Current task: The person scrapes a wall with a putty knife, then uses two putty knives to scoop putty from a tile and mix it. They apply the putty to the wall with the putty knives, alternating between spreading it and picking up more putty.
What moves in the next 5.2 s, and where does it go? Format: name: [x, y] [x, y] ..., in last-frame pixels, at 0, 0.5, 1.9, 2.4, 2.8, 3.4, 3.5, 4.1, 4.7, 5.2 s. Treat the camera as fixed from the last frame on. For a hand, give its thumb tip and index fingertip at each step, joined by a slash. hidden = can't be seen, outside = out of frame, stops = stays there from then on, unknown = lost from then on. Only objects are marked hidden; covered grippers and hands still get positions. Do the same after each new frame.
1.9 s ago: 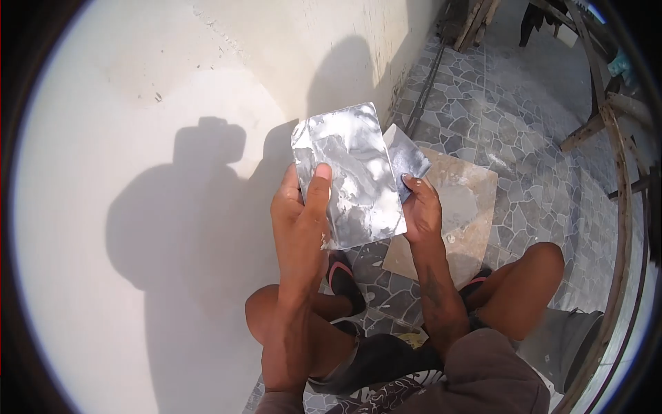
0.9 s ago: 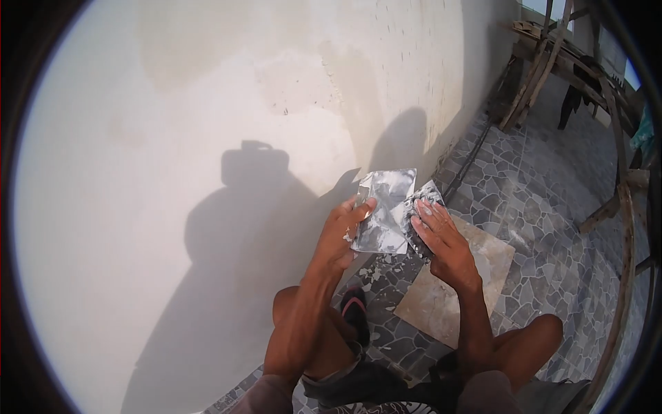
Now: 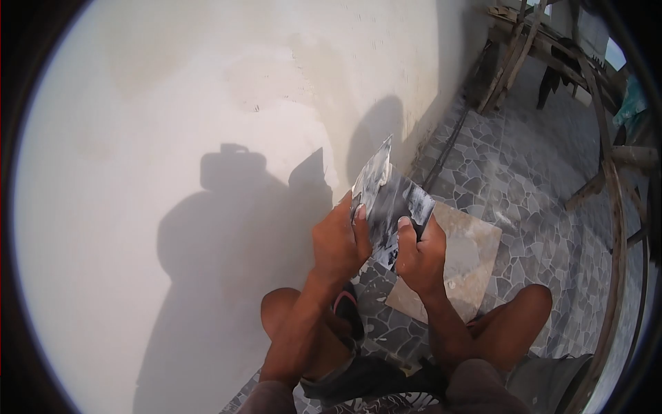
silver putty knife with rounded corner: [371, 178] [329, 185] [332, 220] [323, 223] [331, 225] [333, 225] [335, 226] [330, 229] [334, 228] [327, 230]
putty knife with black grip: [399, 215] [382, 112] [334, 132] [343, 73] [341, 85] [321, 99] [358, 85] [361, 65] [318, 80] [293, 102]
left hand: [361, 210]/[353, 191] [323, 199]/[320, 191] [310, 215]/[312, 216] [306, 218]/[306, 215] [316, 218]/[314, 218] [319, 218]/[315, 220] [321, 218]/[317, 220] [316, 222]/[312, 219] [320, 220]/[316, 217] [312, 221]/[309, 219]
right hand: [405, 221]/[398, 206] [395, 112]/[388, 109] [355, 142]/[330, 120] [339, 89]/[344, 72] [350, 107]/[337, 74] [340, 123]/[328, 87] [357, 104]/[359, 84] [361, 76]/[362, 70] [332, 98]/[316, 70] [309, 128]/[292, 91]

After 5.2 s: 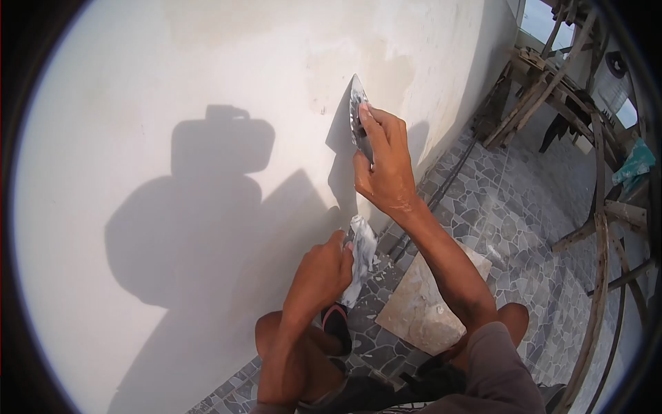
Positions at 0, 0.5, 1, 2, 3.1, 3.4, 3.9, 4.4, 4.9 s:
silver putty knife with rounded corner: [361, 257] [359, 261] [359, 258] [358, 257] [369, 231] [436, 211] [486, 245] [497, 261] [478, 233]
putty knife with black grip: [360, 118] [393, 131] [400, 88] [397, 137] [455, 140] [446, 253] [509, 271] [524, 274] [506, 283]
left hand: [350, 246]/[341, 241] [348, 248]/[340, 243] [347, 248]/[340, 244] [347, 248]/[337, 240] [351, 218]/[361, 215] [417, 221]/[427, 222] [484, 230]/[484, 234] [500, 249]/[496, 255] [477, 222]/[471, 228]
right hand: [367, 150]/[365, 107] [390, 144]/[393, 136] [402, 107]/[399, 72] [392, 155]/[394, 140] [456, 175]/[448, 143] [467, 263]/[455, 251] [516, 277]/[515, 263] [530, 276]/[526, 267] [515, 288]/[511, 278]

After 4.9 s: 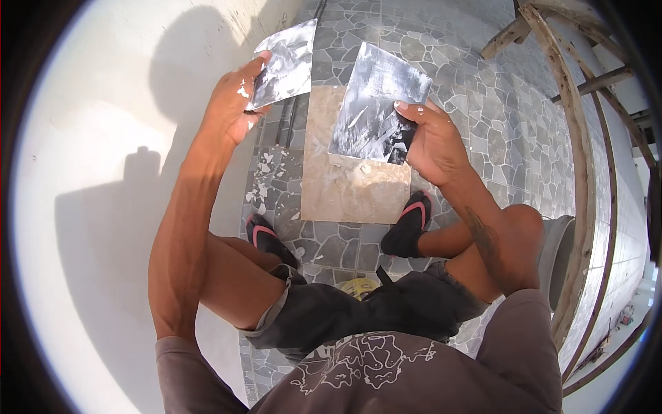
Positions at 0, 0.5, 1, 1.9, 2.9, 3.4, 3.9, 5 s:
silver putty knife with rounded corner: [284, 65] [255, 96] [257, 107] [268, 101] [267, 104] [269, 99] [256, 106] [278, 89]
putty knife with black grip: [379, 106] [383, 181] [358, 178] [357, 174] [393, 174] [370, 199] [342, 179] [368, 101]
left hand: [267, 53]/[271, 67] [227, 78]/[237, 84] [229, 70]/[250, 76] [250, 58]/[264, 80] [244, 67]/[246, 93] [245, 65]/[253, 88] [229, 71]/[247, 87] [255, 80]/[263, 85]
right hand: [400, 107]/[388, 95] [385, 174]/[385, 173] [361, 181]/[356, 168] [365, 187]/[356, 176] [393, 166]/[392, 160] [372, 194]/[375, 198] [343, 194]/[349, 188] [376, 116]/[381, 99]

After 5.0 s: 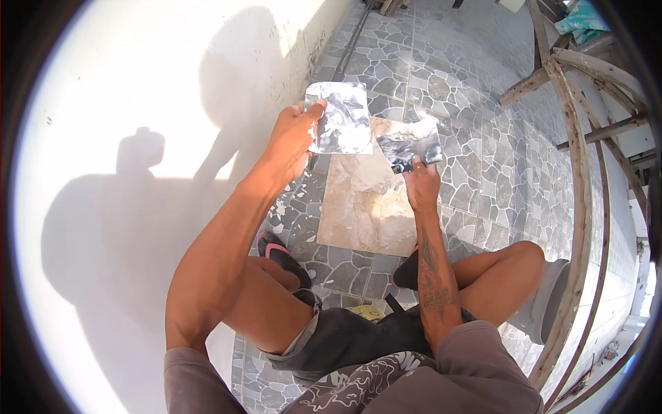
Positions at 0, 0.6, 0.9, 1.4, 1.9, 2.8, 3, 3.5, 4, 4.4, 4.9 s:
silver putty knife with rounded corner: [339, 119] [369, 113] [370, 120] [360, 110] [351, 105] [321, 79] [342, 87] [343, 81] [310, 102] [310, 113] [282, 100]
putty knife with black grip: [409, 143] [402, 134] [407, 132] [431, 135] [445, 86] [451, 60] [441, 65] [441, 63] [369, 84] [357, 81] [366, 22]
left hand: [321, 105]/[322, 110] [351, 98]/[363, 101] [350, 101]/[363, 107] [337, 94]/[351, 96] [324, 92]/[339, 96] [290, 72]/[310, 72] [316, 79]/[333, 81] [316, 68]/[334, 71] [293, 77]/[311, 84] [289, 91]/[305, 99] [255, 91]/[273, 92]
right hand: [415, 158]/[420, 143] [417, 165]/[405, 119] [417, 157]/[407, 122] [437, 155]/[435, 128] [432, 131]/[442, 98] [458, 79]/[458, 60] [461, 67]/[453, 59] [456, 72]/[454, 57] [433, 114]/[360, 97] [416, 91]/[358, 93] [395, 15]/[374, 13]

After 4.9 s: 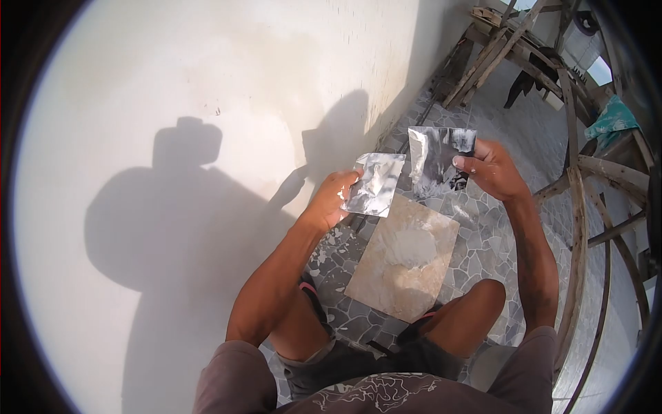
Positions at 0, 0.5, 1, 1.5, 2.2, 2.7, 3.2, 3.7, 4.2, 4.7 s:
silver putty knife with rounded corner: [374, 184] [356, 187] [334, 200] [341, 188] [346, 200] [337, 198] [346, 194] [357, 190] [370, 192] [364, 191]
putty knife with black grip: [441, 159] [273, 38] [229, 44] [229, 124] [259, 32] [210, 101] [278, 112] [250, 102] [299, 87] [223, 168]
left hand: [360, 172]/[369, 176] [343, 172]/[348, 181] [322, 182]/[331, 193] [324, 179]/[334, 177] [332, 185]/[338, 191] [337, 187]/[344, 185] [341, 192]/[344, 188] [338, 187]/[343, 187] [345, 191]/[351, 187] [341, 191]/[344, 189]
right hand: [456, 161]/[446, 154] [302, 61]/[288, 37] [266, 72]/[219, 35] [247, 148]/[214, 118] [255, 59]/[264, 31] [248, 122]/[193, 97] [291, 135]/[274, 104] [255, 138]/[252, 96] [290, 111]/[302, 91] [260, 170]/[217, 150]

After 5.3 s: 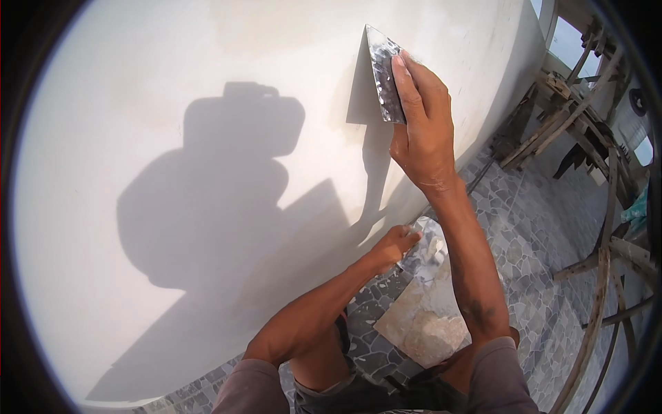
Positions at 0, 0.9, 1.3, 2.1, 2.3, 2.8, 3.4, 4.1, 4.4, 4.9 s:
silver putty knife with rounded corner: [428, 248] [453, 242] [439, 247] [441, 245] [447, 238] [451, 237] [434, 249] [436, 254] stops
putty knife with black grip: [386, 72] [424, 128] [354, 172] [337, 181] [380, 149] [374, 78] [408, 61] [412, 178] [396, 163] [402, 184]
left hand: [421, 233]/[418, 240] [441, 241]/[440, 233] [431, 240]/[413, 234] [431, 238]/[419, 232] [429, 236]/[431, 234] [433, 238]/[435, 231] [429, 236]/[426, 241] [427, 239]/[416, 241] [431, 240]/[416, 237] [424, 240]/[416, 235]
right hand: [404, 105]/[393, 61] [410, 167]/[425, 123] [365, 195]/[360, 159] [360, 196]/[341, 166] [396, 177]/[392, 136] [384, 132]/[388, 74] [429, 107]/[420, 52] [401, 205]/[409, 184] [386, 186]/[401, 163] [393, 209]/[401, 191]

